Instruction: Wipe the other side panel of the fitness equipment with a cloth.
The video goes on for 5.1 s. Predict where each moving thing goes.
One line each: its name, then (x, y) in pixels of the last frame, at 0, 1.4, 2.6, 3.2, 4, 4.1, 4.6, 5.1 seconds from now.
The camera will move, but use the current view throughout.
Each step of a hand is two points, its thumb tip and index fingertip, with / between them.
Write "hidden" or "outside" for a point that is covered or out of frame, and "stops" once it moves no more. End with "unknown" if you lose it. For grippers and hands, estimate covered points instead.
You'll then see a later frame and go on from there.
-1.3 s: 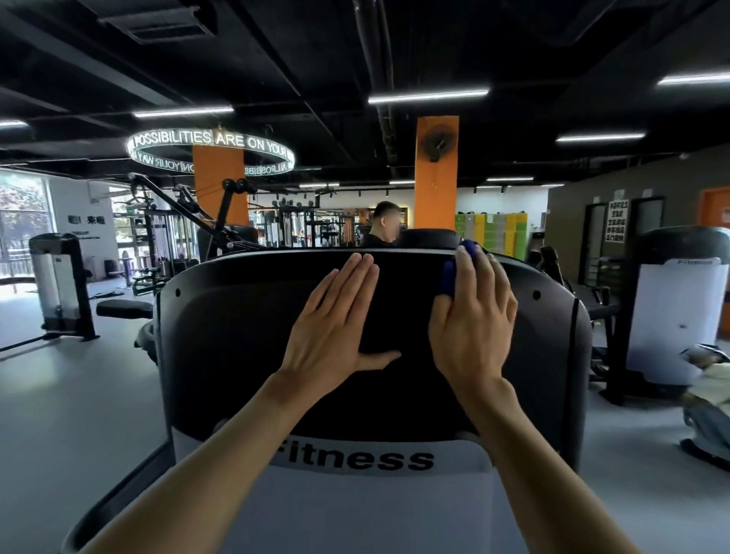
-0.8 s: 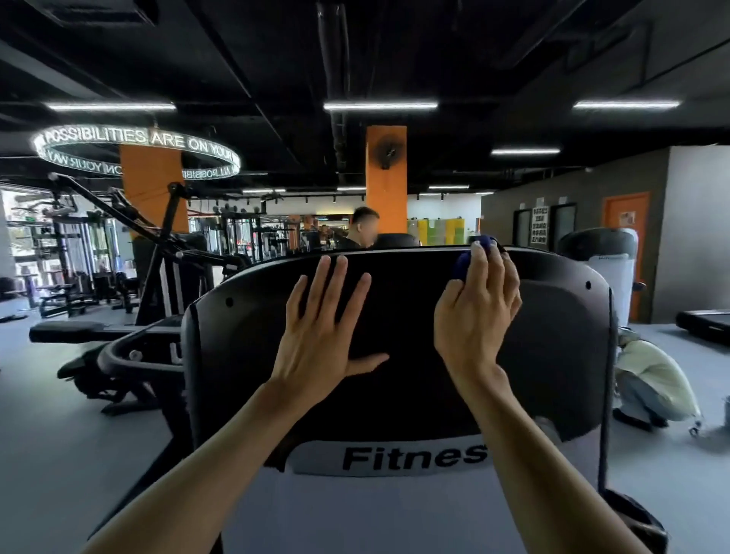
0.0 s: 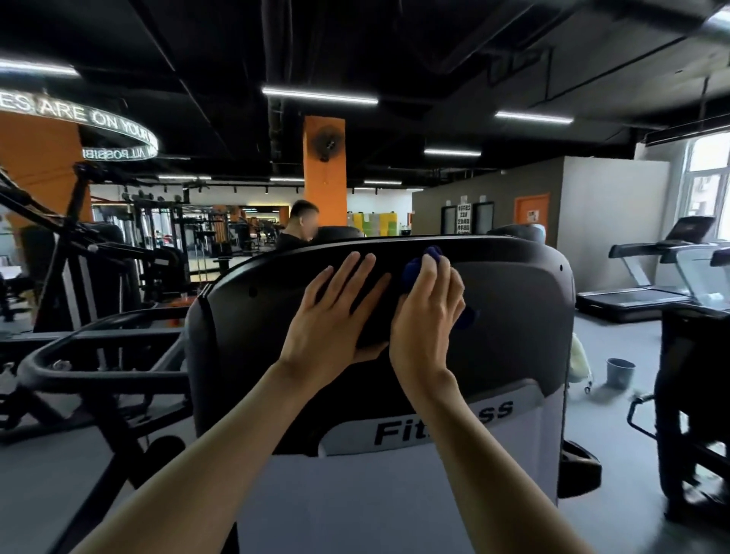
blue cloth: (433, 282) (332, 272) (259, 320) (266, 323) (198, 343) (197, 328) (192, 333) (192, 354)
left hand: (386, 330)/(377, 268) (304, 373)/(254, 298) (230, 433)/(201, 332) (242, 432)/(206, 346) (193, 454)/(199, 394) (189, 463)/(196, 403) (178, 492)/(193, 423) (175, 503)/(186, 432)
right hand: (412, 291)/(428, 261) (307, 287)/(323, 241) (257, 345)/(236, 297) (253, 349)/(248, 300) (187, 356)/(183, 322) (188, 335)/(189, 303) (189, 337)/(187, 301) (189, 363)/(179, 327)

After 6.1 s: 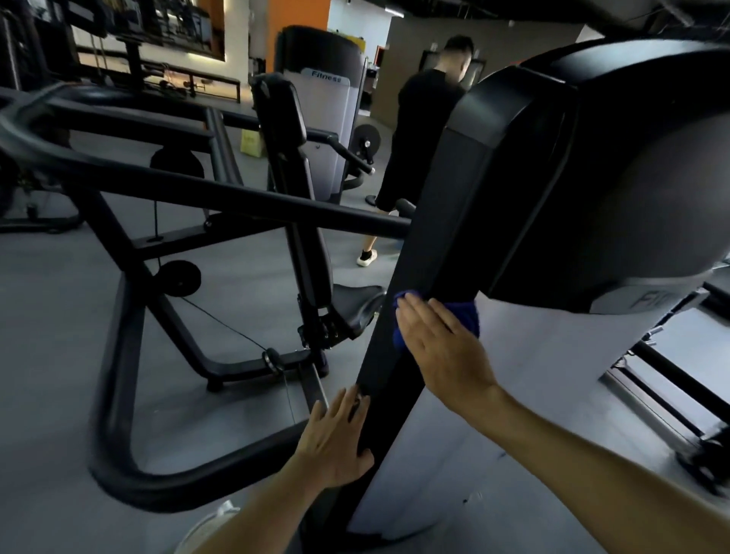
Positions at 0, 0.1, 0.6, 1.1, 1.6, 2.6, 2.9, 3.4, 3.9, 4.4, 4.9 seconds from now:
blue cloth: (435, 320) (423, 337) (408, 371) (406, 379) (401, 403) (418, 364) (402, 407) (518, 257) (584, 131) (563, 134) (560, 136)
left hand: (371, 448)/(366, 391) (369, 457)/(362, 401) (367, 462)/(347, 412) (368, 466)/(345, 412) (367, 474)/(344, 415) (361, 482)/(344, 415) (361, 476)/(348, 412) (416, 348)/(418, 267) (531, 200)/(555, 78) (522, 207)/(552, 83) (509, 205)/(556, 80)
right hand: (423, 340)/(405, 300) (416, 355)/(396, 320) (404, 386)/(384, 353) (403, 390)/(385, 359) (389, 415)/(377, 386) (412, 373)/(400, 344) (403, 425)/(379, 403) (503, 281)/(478, 249) (570, 188)/(576, 128) (553, 163)/(577, 112) (544, 155)/(587, 99)

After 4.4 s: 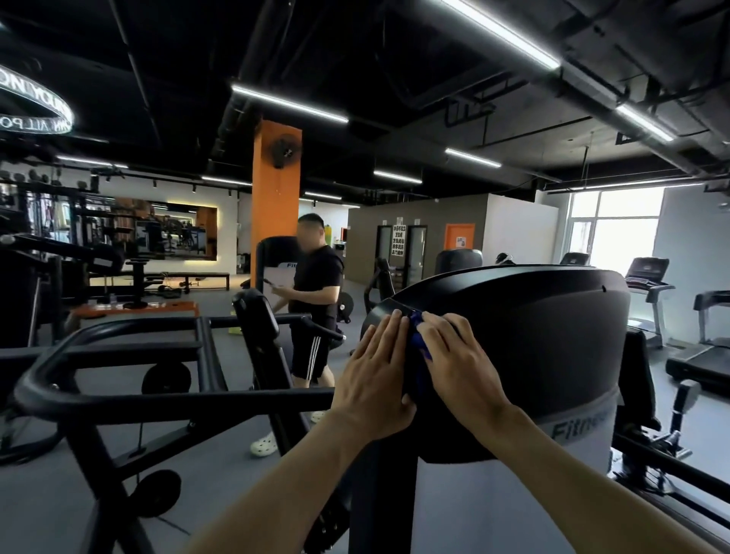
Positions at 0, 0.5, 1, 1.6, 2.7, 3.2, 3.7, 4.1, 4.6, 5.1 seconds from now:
blue cloth: (425, 335) (424, 336) (432, 335) (440, 359) (422, 360) (421, 367) (423, 380) (422, 436) (419, 449) (424, 492)
left hand: (416, 387)/(403, 314) (407, 387)/(404, 313) (408, 386)/(404, 314) (408, 392)/(405, 316) (409, 394)/(402, 320) (426, 399)/(403, 318) (411, 418)/(397, 337) (399, 468)/(393, 387) (405, 476)/(392, 405) outside/(385, 468)
right hand: (427, 352)/(428, 322) (419, 349)/(431, 314) (425, 340)/(428, 310) (424, 324)/(406, 304) (424, 361)/(428, 339) (426, 366)/(431, 334) (421, 396)/(433, 357) (421, 440)/(428, 407) (421, 446)/(426, 419) (423, 454)/(420, 441)

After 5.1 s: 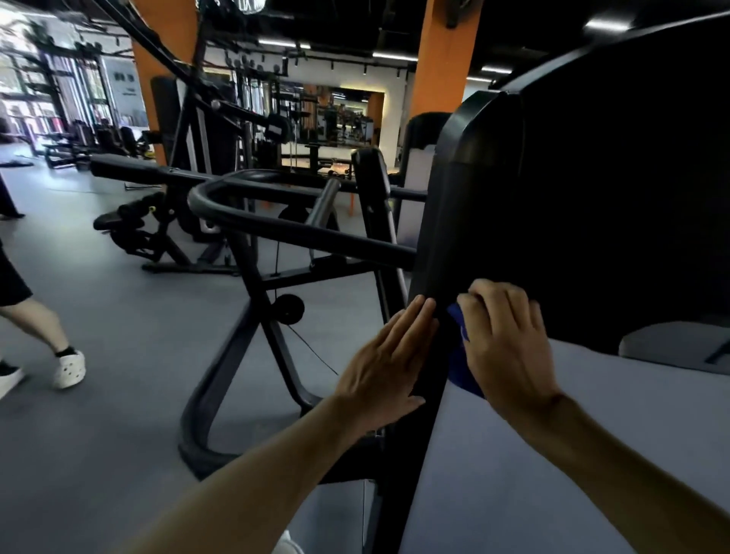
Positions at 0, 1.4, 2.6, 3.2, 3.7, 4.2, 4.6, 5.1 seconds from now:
blue cloth: (463, 348) (425, 461) hidden (413, 522) (404, 539) outside outside outside
left hand: (421, 400)/(427, 314) (406, 469)/(400, 431) (397, 522)/(398, 455) (390, 543)/(394, 482) outside/(386, 506) outside/(383, 518) outside/(381, 519) outside/(378, 532)
right hand: (475, 310)/(477, 294) (427, 438)/(435, 426) (422, 479)/(424, 471) (414, 503)/(413, 497) (408, 529)/(406, 525) outside/(398, 553) (400, 552)/(403, 542) (403, 549)/(401, 550)

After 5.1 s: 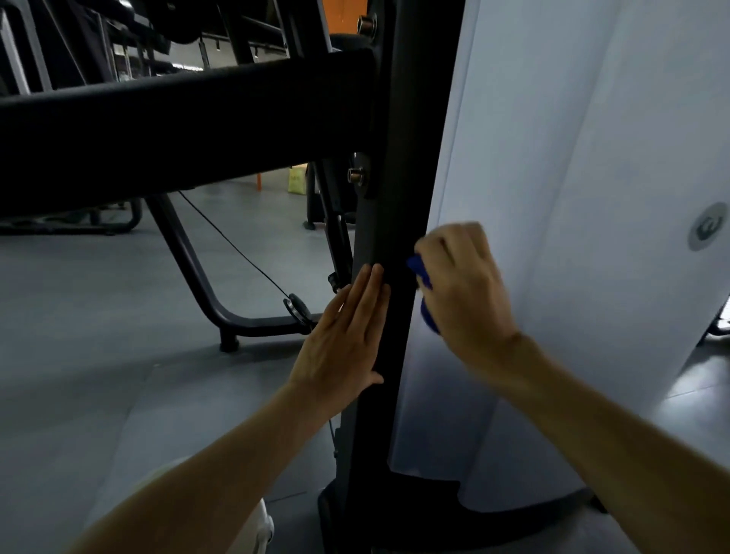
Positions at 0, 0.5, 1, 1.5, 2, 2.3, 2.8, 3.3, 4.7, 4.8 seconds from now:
blue cloth: (425, 286) (403, 360) (406, 333) (390, 424) (386, 454) (384, 471) (365, 527) outside (324, 546) (322, 540)
left hand: (378, 384)/(376, 278) (373, 397)/(374, 305) (372, 430)/(369, 346) (362, 482)/(364, 409) (358, 484)/(366, 442) (353, 504)/(363, 454) (320, 531)/(343, 489) outside/(310, 515) outside/(335, 533) (334, 543)/(330, 515)
right hand: (430, 259)/(427, 256) (408, 343)/(409, 337) (414, 306)/(415, 298) (386, 419)/(389, 395) (379, 480)/(380, 488) (388, 456)/(388, 446) (375, 536)/(370, 533) outside/(345, 540) (381, 523)/(340, 508) (381, 527)/(343, 508)

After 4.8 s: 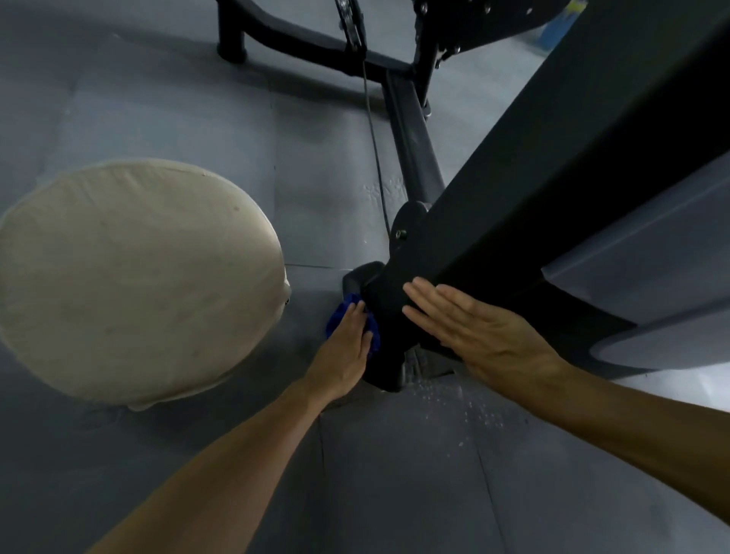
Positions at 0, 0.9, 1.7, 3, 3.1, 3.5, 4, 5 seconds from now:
blue cloth: (352, 323) (351, 310) (427, 274) outside outside hidden hidden hidden
left hand: (369, 331)/(365, 302) (375, 328)/(362, 287) (463, 304)/(440, 240) (722, 135)/outside (726, 114)/outside unknown
right hand: (452, 337)/(413, 304) (450, 333)/(421, 290) (557, 256)/(527, 185) unknown

